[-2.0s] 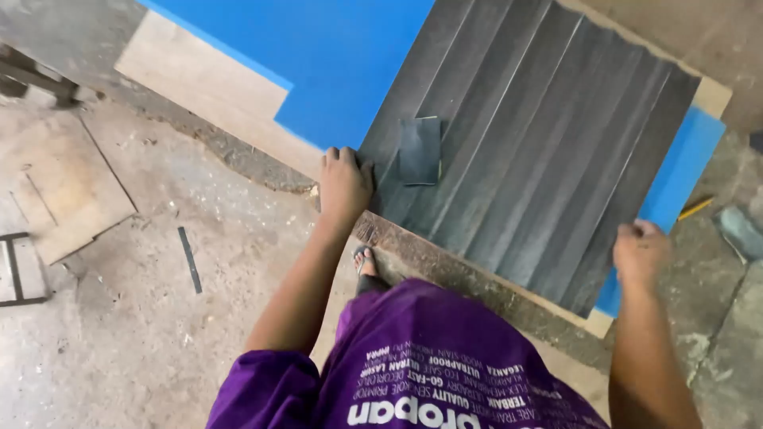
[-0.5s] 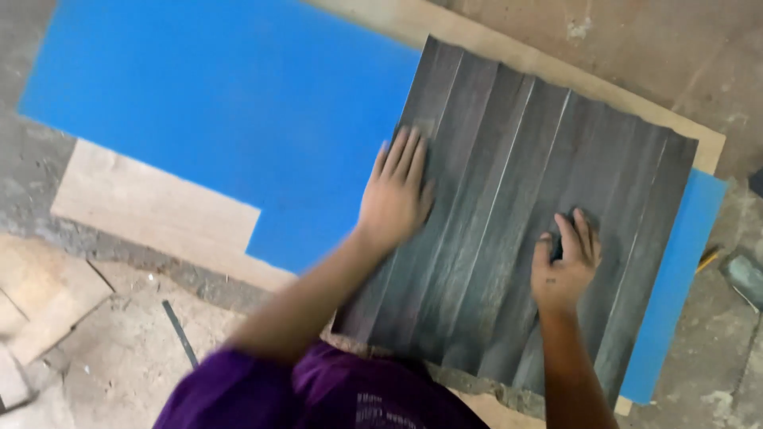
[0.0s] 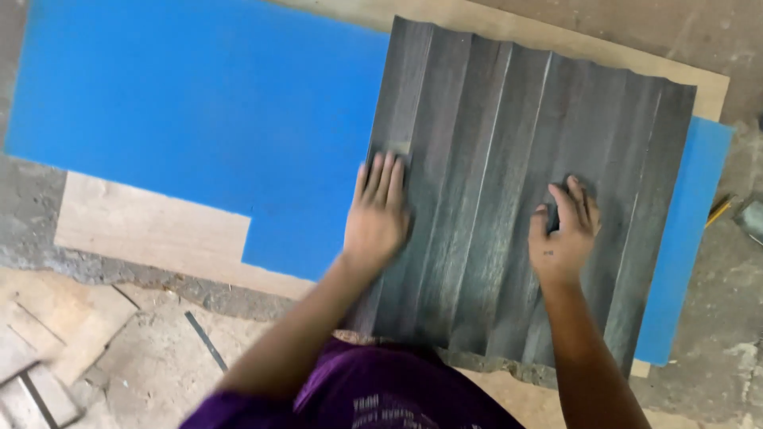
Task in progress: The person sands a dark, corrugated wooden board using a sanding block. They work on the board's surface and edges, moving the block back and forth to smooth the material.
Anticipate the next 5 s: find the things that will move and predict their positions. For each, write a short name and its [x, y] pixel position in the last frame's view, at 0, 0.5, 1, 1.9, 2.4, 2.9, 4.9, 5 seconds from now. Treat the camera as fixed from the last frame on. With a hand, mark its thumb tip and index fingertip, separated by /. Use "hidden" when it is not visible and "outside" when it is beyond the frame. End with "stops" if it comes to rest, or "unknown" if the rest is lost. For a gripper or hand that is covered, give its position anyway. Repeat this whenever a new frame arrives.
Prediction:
dark gray sanding block: [385, 175] [383, 189] [388, 178] [397, 144] [390, 155] [384, 195] [376, 268] [376, 266]
left hand: [408, 207]/[399, 163] [399, 206]/[397, 171] [398, 198]/[400, 163] [411, 158]/[410, 125] [418, 148]/[411, 117] [405, 234]/[400, 204] [390, 295]/[390, 268] [384, 289]/[386, 263]
right hand: [547, 206]/[552, 188] [549, 209]/[555, 187] [548, 210]/[554, 193] [554, 212]/[557, 196] [557, 215]/[560, 199] [559, 217]/[560, 206] [587, 205]/[587, 214] unknown

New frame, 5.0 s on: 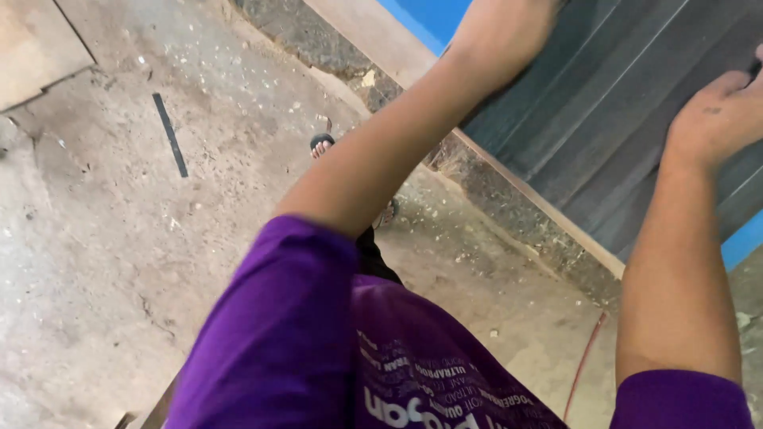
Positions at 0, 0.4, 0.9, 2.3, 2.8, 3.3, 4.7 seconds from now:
dark gray sanding block: [490, 37] [515, 15] hidden outside outside hidden [489, 42]
left hand: [503, 56]/[525, 18] [515, 40]/outside [376, 236]/[373, 230] [430, 91]/outside [436, 53]/outside [438, 61]/outside outside

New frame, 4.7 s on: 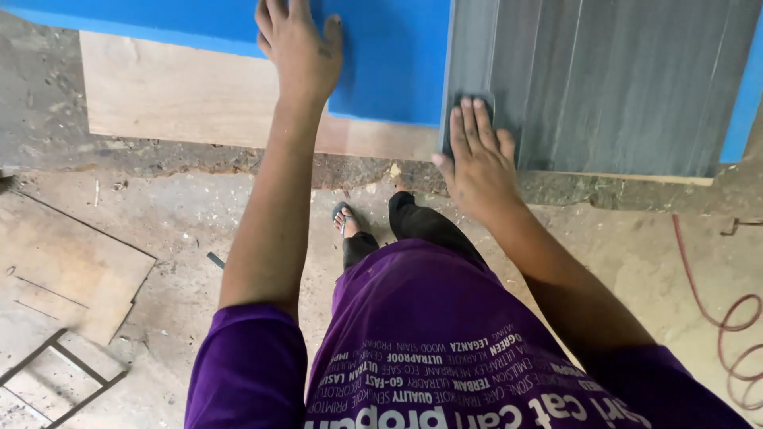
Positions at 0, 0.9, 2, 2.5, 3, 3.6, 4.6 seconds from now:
dark gray sanding block: [470, 126] hidden outside [463, 33] [437, 214] [478, 146] [488, 194]
left hand: [335, 17]/outside outside outside [379, 5]/outside [494, 47]/[486, 5] [404, 233]/[401, 209] [494, 199]/[492, 177]

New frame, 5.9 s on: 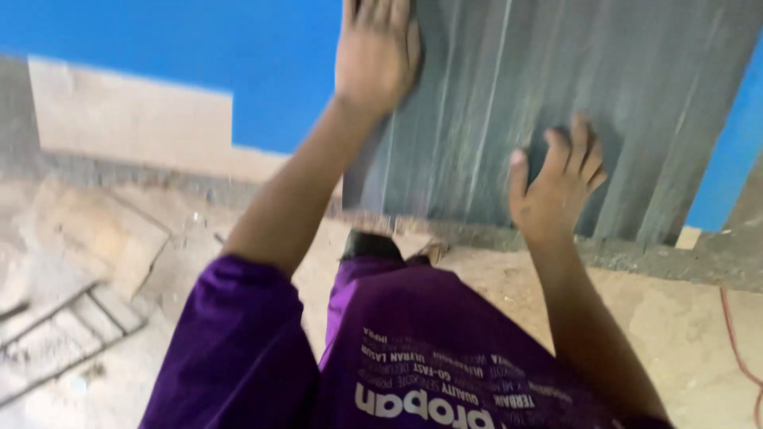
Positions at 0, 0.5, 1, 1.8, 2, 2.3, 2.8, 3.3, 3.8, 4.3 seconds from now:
dark gray sanding block: hidden [415, 203] [422, 116] outside outside outside outside outside outside outside
right hand: [519, 151]/[546, 134] [526, 165]/[549, 140] [531, 153]/[555, 136] [531, 149]/[551, 135] [532, 150]/[551, 136] [528, 151]/[552, 132] [533, 151]/[550, 135] [533, 150]/[551, 133] [535, 148]/[550, 132] [537, 145]/[553, 129]

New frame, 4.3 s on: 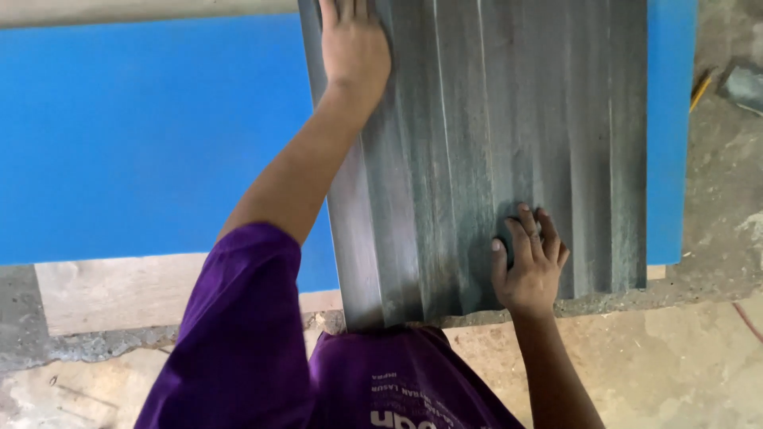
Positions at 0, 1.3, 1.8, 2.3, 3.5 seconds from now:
dark gray sanding block: [349, 12] hidden [405, 315] [448, 410] [385, 149]
left hand: [369, 44]/[362, 23] [414, 71]/[394, 62] [444, 330]/[420, 298] [425, 381]/[422, 365] [349, 224]/[330, 215]
right hand: [498, 239]/[507, 220] [501, 244]/[512, 225] [498, 246]/[510, 231] outside/[415, 411] [359, 183]/[363, 137]

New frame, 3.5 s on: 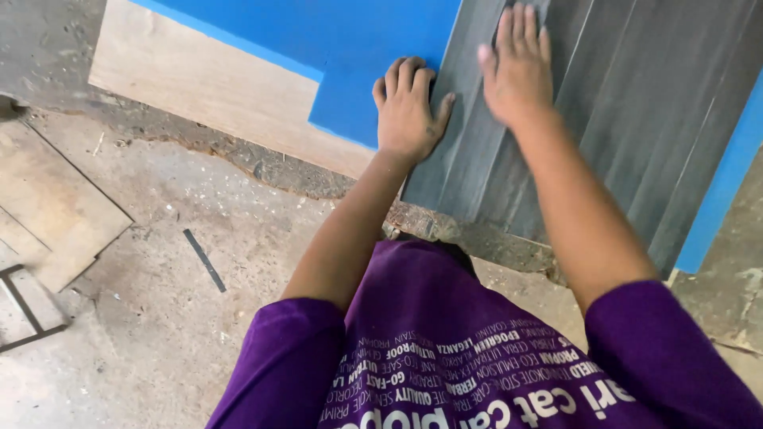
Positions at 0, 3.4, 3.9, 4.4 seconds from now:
dark gray sanding block: [522, 32] [493, 160] [500, 159] [467, 205]
right hand: [480, 56]/[502, 16] [440, 194]/[468, 156] [458, 166]/[484, 134] [428, 211]/[459, 176]

